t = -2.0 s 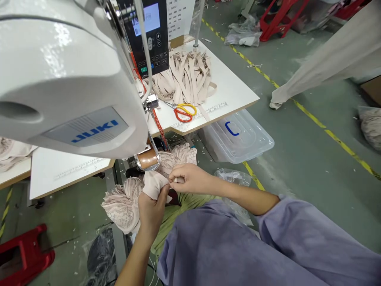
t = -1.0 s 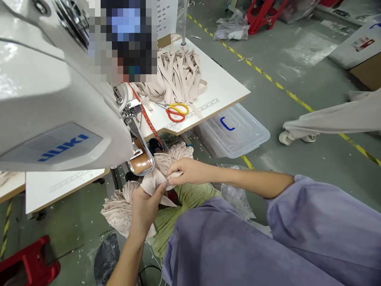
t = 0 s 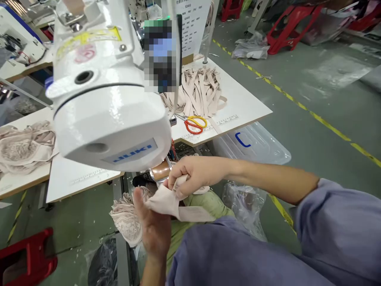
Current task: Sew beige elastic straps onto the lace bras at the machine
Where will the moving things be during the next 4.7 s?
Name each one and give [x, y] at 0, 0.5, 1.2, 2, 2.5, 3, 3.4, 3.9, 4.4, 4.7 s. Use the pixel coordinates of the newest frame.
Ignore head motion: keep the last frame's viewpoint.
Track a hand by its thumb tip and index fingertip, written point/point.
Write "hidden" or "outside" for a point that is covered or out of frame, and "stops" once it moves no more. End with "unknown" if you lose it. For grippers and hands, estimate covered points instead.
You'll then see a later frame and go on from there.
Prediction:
beige lace bra: [167, 202] [159, 180] [162, 178] [165, 178] [173, 177] [177, 175] [171, 176] [169, 178] [189, 182] [180, 182]
left hand: [145, 233]/[139, 188] [162, 192]/[163, 177] [167, 187]/[166, 169] [167, 188]/[165, 170] [168, 182]/[158, 165] [168, 182]/[159, 165] [167, 183]/[158, 165] [168, 184]/[144, 168] [200, 219]/[198, 196] [180, 192]/[184, 201]
right hand: [176, 193]/[172, 192] [167, 171]/[175, 172] [167, 167]/[166, 167] [166, 155]/[161, 145] unknown

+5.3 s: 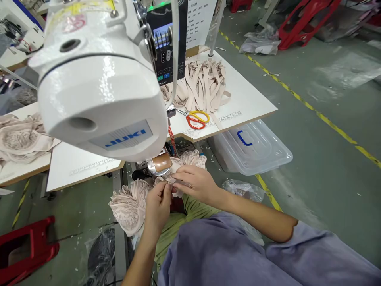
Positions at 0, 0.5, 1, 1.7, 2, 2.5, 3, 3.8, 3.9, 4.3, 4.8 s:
beige lace bra: [174, 176] [178, 175] [170, 182] [170, 186] [167, 185] [165, 186] [170, 182] [175, 193] [176, 198] [165, 173] [165, 172]
red and yellow scissors: [196, 118] [196, 118] [208, 151] [198, 192] [194, 197] [188, 193] [196, 134] [198, 117] stops
left hand: [170, 183]/[175, 193] [167, 181]/[167, 192] [160, 182]/[163, 185] [160, 187]/[164, 193] [156, 184]/[158, 194] [156, 182]/[159, 193] [159, 182]/[163, 190] unknown
right hand: [175, 184]/[171, 178] [189, 143]/[186, 141] [207, 155]/[204, 147] [200, 194]/[192, 185] [197, 206]/[188, 189] [186, 196]/[179, 187] [195, 147]/[191, 136] [179, 179]/[177, 187] [176, 176]/[175, 183] [164, 145]/[163, 148] [158, 140]/[153, 142]

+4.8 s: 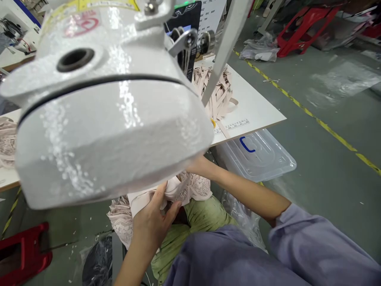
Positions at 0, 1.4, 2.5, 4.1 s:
beige lace bra: [174, 189] [172, 187] [161, 189] [195, 177]
left hand: [173, 201]/[165, 178] [169, 203]/[150, 181] [173, 199]/[156, 176] [156, 199]/[157, 187]
right hand: [166, 153]/[160, 155] [177, 152]/[176, 150] [183, 183]/[186, 175] [268, 156]/[267, 157]

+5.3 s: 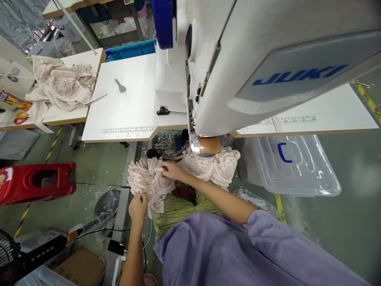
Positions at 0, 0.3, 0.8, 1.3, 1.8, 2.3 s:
beige lace bra: [150, 180] [151, 180] [151, 181] [188, 212] [274, 190] [262, 168]
left hand: [145, 195]/[142, 201] [146, 195]/[144, 201] [146, 196]/[144, 203] [166, 201]/[168, 206] [234, 165]/[228, 172] [245, 172]/[249, 161]
right hand: [161, 171]/[160, 169] [162, 169]/[164, 174] [162, 161]/[163, 160] [184, 228]/[179, 222] [283, 110]/[280, 115] [284, 68]/[274, 79]

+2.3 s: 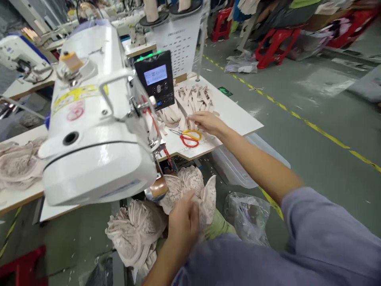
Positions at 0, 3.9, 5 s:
beige lace bra: [195, 203] [170, 216] [191, 245]
beige elastic strap: [186, 117] hidden [187, 226]
left hand: [192, 206]/[192, 195] [155, 198]/[157, 188] [167, 221]/[171, 224]

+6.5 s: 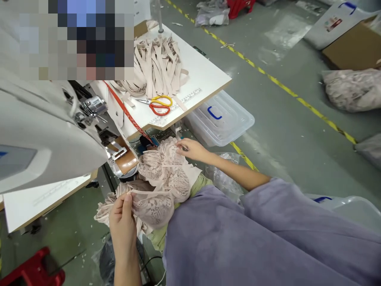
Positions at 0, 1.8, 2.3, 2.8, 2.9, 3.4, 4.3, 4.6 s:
beige lace bra: [163, 197] [132, 241] outside outside outside outside outside [113, 270]
left hand: [128, 195]/[133, 195] [61, 231]/[78, 223] outside/[46, 267] outside/[61, 275] outside/[66, 270] [62, 283]/[80, 261] [63, 267]/[79, 254] [51, 272]/[68, 247]
right hand: [177, 151]/[175, 146] [157, 205]/[168, 200] unknown

